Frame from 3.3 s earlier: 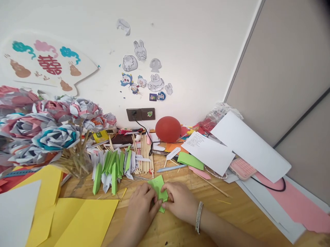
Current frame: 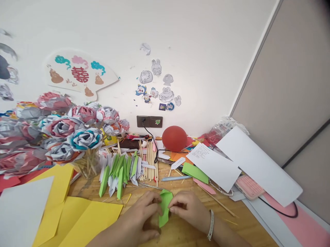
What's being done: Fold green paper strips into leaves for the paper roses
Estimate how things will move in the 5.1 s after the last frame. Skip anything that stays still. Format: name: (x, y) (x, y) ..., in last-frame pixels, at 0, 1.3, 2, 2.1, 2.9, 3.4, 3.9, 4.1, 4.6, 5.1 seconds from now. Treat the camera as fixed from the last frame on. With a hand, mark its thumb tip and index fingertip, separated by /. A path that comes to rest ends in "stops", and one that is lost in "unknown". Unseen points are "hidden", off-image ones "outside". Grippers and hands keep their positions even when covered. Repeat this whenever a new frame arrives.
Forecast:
green folded paper leaf: (164, 208) (166, 208) (166, 207) (166, 207) (166, 208) (166, 207) (165, 207) (165, 207) (165, 206) (166, 198)
left hand: (153, 238)/(160, 222) (161, 215)/(162, 221) (164, 215)/(163, 217) (165, 214)/(164, 217) (163, 216)/(163, 217) (164, 216)/(161, 219) (157, 215)/(155, 212) (153, 204)/(161, 198) (156, 205)/(161, 204) (158, 204)/(160, 207)
right hand: (167, 209)/(167, 213) (169, 223)/(171, 216) (169, 216)/(172, 216) (168, 217)/(171, 215) (174, 213)/(171, 215) (173, 213)/(172, 214) (167, 226)/(169, 214) (172, 224)/(170, 215) (167, 237)/(168, 215) (175, 207)/(177, 203)

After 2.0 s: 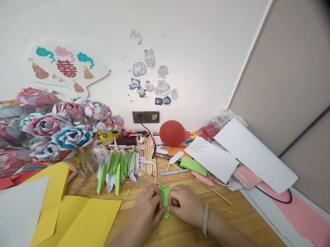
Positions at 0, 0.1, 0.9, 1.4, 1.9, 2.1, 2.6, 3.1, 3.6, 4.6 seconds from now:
green folded paper leaf: (165, 200) (165, 201) (165, 201) (165, 201) (164, 200) (164, 201) (164, 199) (165, 192) stops
left hand: (163, 208)/(162, 210) (164, 207)/(163, 210) (163, 209)/(162, 210) (163, 209)/(161, 212) (157, 208)/(154, 206) (152, 198)/(160, 192) (154, 199)/(160, 198) (156, 198)/(159, 201) (155, 196)/(157, 199) (153, 195)/(156, 200)
right hand: (168, 208)/(171, 208) (167, 209)/(170, 208) (173, 206)/(170, 207) (172, 205)/(170, 207) (167, 218)/(168, 206) (172, 216)/(169, 208) (166, 228)/(167, 207) (174, 200)/(176, 196) (172, 193)/(175, 196) (172, 194)/(174, 198)

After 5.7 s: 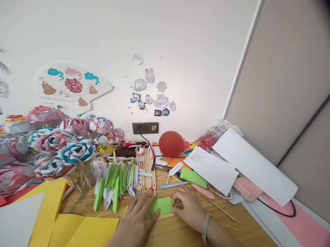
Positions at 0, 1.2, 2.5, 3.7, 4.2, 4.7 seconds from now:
green folded paper leaf: (162, 206) (163, 210) (161, 218) stops
left hand: (148, 217)/(159, 213) (149, 214)/(156, 211) (146, 213)/(150, 219) (152, 217)/(157, 218) stops
right hand: (173, 210)/(174, 206) (176, 213)/(174, 211) (171, 208)/(167, 215) (167, 215)/(163, 214) (172, 216)/(167, 212) (170, 209)/(168, 211)

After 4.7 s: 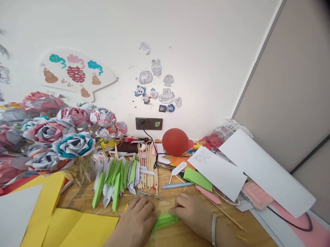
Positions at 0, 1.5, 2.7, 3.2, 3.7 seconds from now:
left hand: (153, 215)/(156, 219) (160, 224)/(167, 222) (150, 212)/(148, 216) unknown
right hand: (172, 210)/(170, 212) (176, 220)/(166, 216) (171, 211)/(175, 213) (159, 225)/(166, 216) (168, 221)/(169, 224)

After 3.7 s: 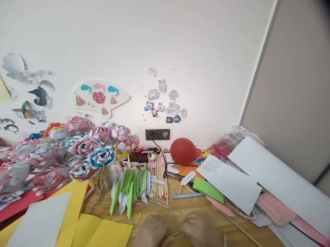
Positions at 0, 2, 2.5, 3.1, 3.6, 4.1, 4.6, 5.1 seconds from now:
green paper strip: (208, 190) (201, 186) (201, 186) (172, 226) (183, 232) stops
right hand: (180, 232)/(181, 237) (209, 191)/(204, 194) (211, 189)/(202, 186) (177, 241)/(176, 240) (185, 235)/(181, 229) (183, 233)/(181, 231) (185, 234)/(183, 234) (186, 234)/(183, 234)

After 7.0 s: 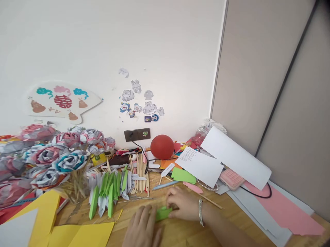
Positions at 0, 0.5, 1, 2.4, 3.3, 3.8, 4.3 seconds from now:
green paper strip: (163, 213) (160, 209) (157, 219) (158, 211) (156, 198) (156, 214) (155, 214)
right hand: (169, 219)/(168, 212) (163, 207)/(162, 202) (161, 211)/(162, 211) (166, 205)/(161, 201) (166, 199)/(163, 192) (157, 226)/(156, 209) (166, 221)/(159, 218)

